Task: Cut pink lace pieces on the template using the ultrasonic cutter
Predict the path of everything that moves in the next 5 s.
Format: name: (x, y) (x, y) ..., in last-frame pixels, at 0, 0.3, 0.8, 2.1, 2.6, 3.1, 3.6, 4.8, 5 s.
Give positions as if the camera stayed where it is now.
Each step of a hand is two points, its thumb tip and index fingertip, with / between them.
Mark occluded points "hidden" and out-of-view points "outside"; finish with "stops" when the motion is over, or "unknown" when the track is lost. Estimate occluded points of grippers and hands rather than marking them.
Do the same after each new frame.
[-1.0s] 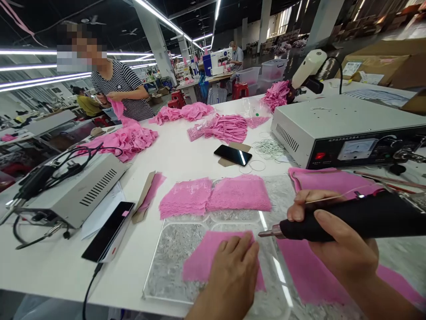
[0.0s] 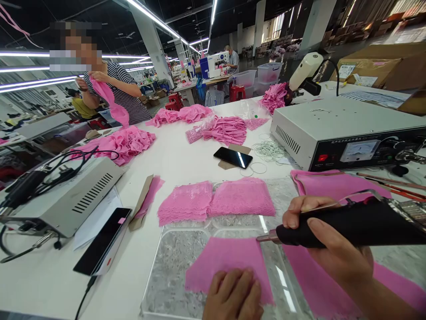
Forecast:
black handheld ultrasonic cutter: (349, 225) (352, 226) (360, 240) (362, 249) (420, 226) outside (419, 223) outside outside
left hand: (254, 296)/(257, 285) (257, 305)/(258, 290) outside/(275, 314) outside/(276, 317) outside/(296, 311) outside/(319, 295) outside/(323, 304) outside outside
right hand: (304, 215)/(305, 212) (312, 216)/(312, 213) (322, 234)/(319, 229) (323, 248)/(321, 248) (393, 216)/(393, 209) (380, 216)/(364, 209) (371, 213)/(359, 210) (390, 230)/(378, 226) (384, 231)/(374, 230)

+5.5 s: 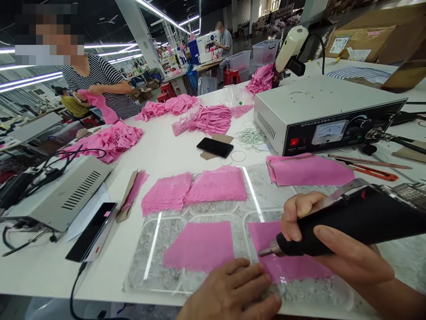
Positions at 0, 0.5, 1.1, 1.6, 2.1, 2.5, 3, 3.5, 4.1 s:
black handheld ultrasonic cutter: (346, 220) (352, 221) (394, 207) (379, 208) (380, 209) (425, 205) (415, 205) outside outside
left hand: (272, 314)/(276, 299) (276, 318)/(276, 299) (258, 257)/(261, 237) (256, 255)/(258, 238) (259, 254)/(258, 237) (258, 252)/(258, 237) (256, 251)/(257, 236) (249, 249)/(254, 236) (250, 251)/(258, 241)
right hand: (316, 223)/(307, 218) (321, 223)/(312, 219) (368, 197)/(358, 194) (346, 195)/(338, 193) (345, 193)/(339, 193) (393, 189)/(386, 187) (378, 192)/(373, 190) (409, 189)/(402, 186) outside

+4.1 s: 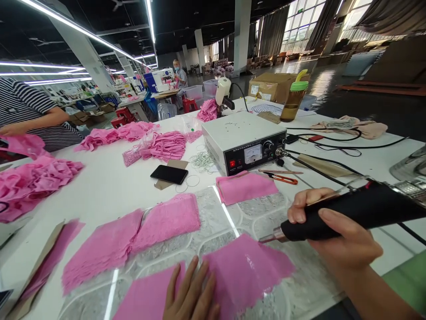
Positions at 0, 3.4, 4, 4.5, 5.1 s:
black handheld ultrasonic cutter: (349, 212) (320, 237) (320, 237) hidden hidden
lined pink lace panel: (148, 298) (148, 298) (148, 298) (148, 298) outside
lined pink lace panel: (246, 271) (242, 268) (187, 311) outside outside
left hand: (209, 294)/(214, 278) (303, 276)/(298, 284) (150, 276)/(158, 279) outside outside

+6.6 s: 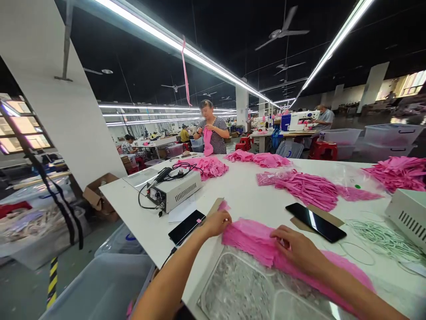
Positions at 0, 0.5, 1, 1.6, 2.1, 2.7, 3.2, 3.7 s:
lined pink lace panel: (252, 233) (271, 232) stops
sheer pink lace piece: hidden (325, 265) (321, 261) (320, 261) (311, 254) outside outside outside
sheer pink lace piece: hidden hidden hidden hidden (310, 256) outside outside outside
left hand: (236, 218)/(236, 211) (293, 267)/(292, 256) (295, 263)/(294, 255) (295, 260)/(291, 250) (296, 255)/(294, 245) (279, 303)/(282, 310) outside outside
right hand: (277, 235)/(274, 238) (356, 305)/(351, 297) (358, 292)/(362, 308) (347, 296)/(343, 287) (332, 273)/(324, 271) outside outside outside

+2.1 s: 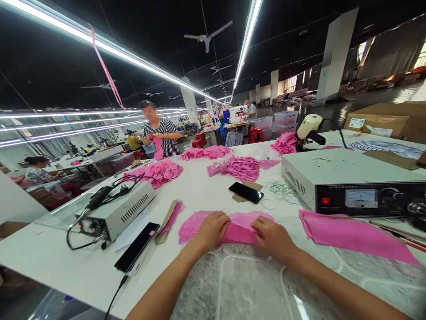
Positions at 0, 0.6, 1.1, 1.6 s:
sheer pink lace piece: (243, 224) (254, 269) (251, 287) (252, 309)
sheer pink lace piece: (243, 226) (254, 271) (253, 272) (253, 277)
left hand: (234, 230)/(232, 223) (224, 277)/(227, 281) (220, 297)/(224, 301) (215, 318)/outside
right hand: (256, 231)/(252, 233) (288, 287)/(275, 289) (289, 314)/outside (279, 314)/outside

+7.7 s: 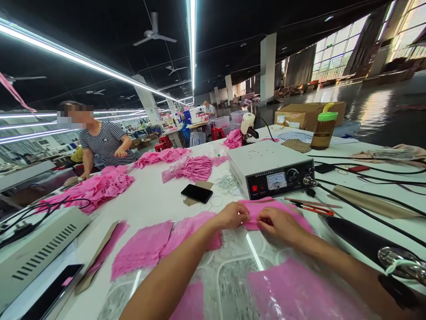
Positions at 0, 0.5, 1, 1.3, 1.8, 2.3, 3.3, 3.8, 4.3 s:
plain pink fabric piece: (270, 213) (272, 214) (264, 211) (288, 280) (298, 292) (300, 293) (311, 294) (326, 298) (328, 301)
left hand: (253, 218)/(252, 213) (252, 218)/(252, 213) (248, 214)/(248, 217) (266, 303)/(276, 317) (279, 314)/outside (277, 312)/outside (284, 300)/outside (329, 294)/(335, 303) (336, 293)/(337, 296)
right hand: (257, 222)/(261, 226) (254, 220)/(262, 224) (283, 222)/(277, 224) (322, 282)/(309, 287) (352, 288)/(329, 283) (367, 295)/(364, 302) (375, 290)/(382, 303) unknown

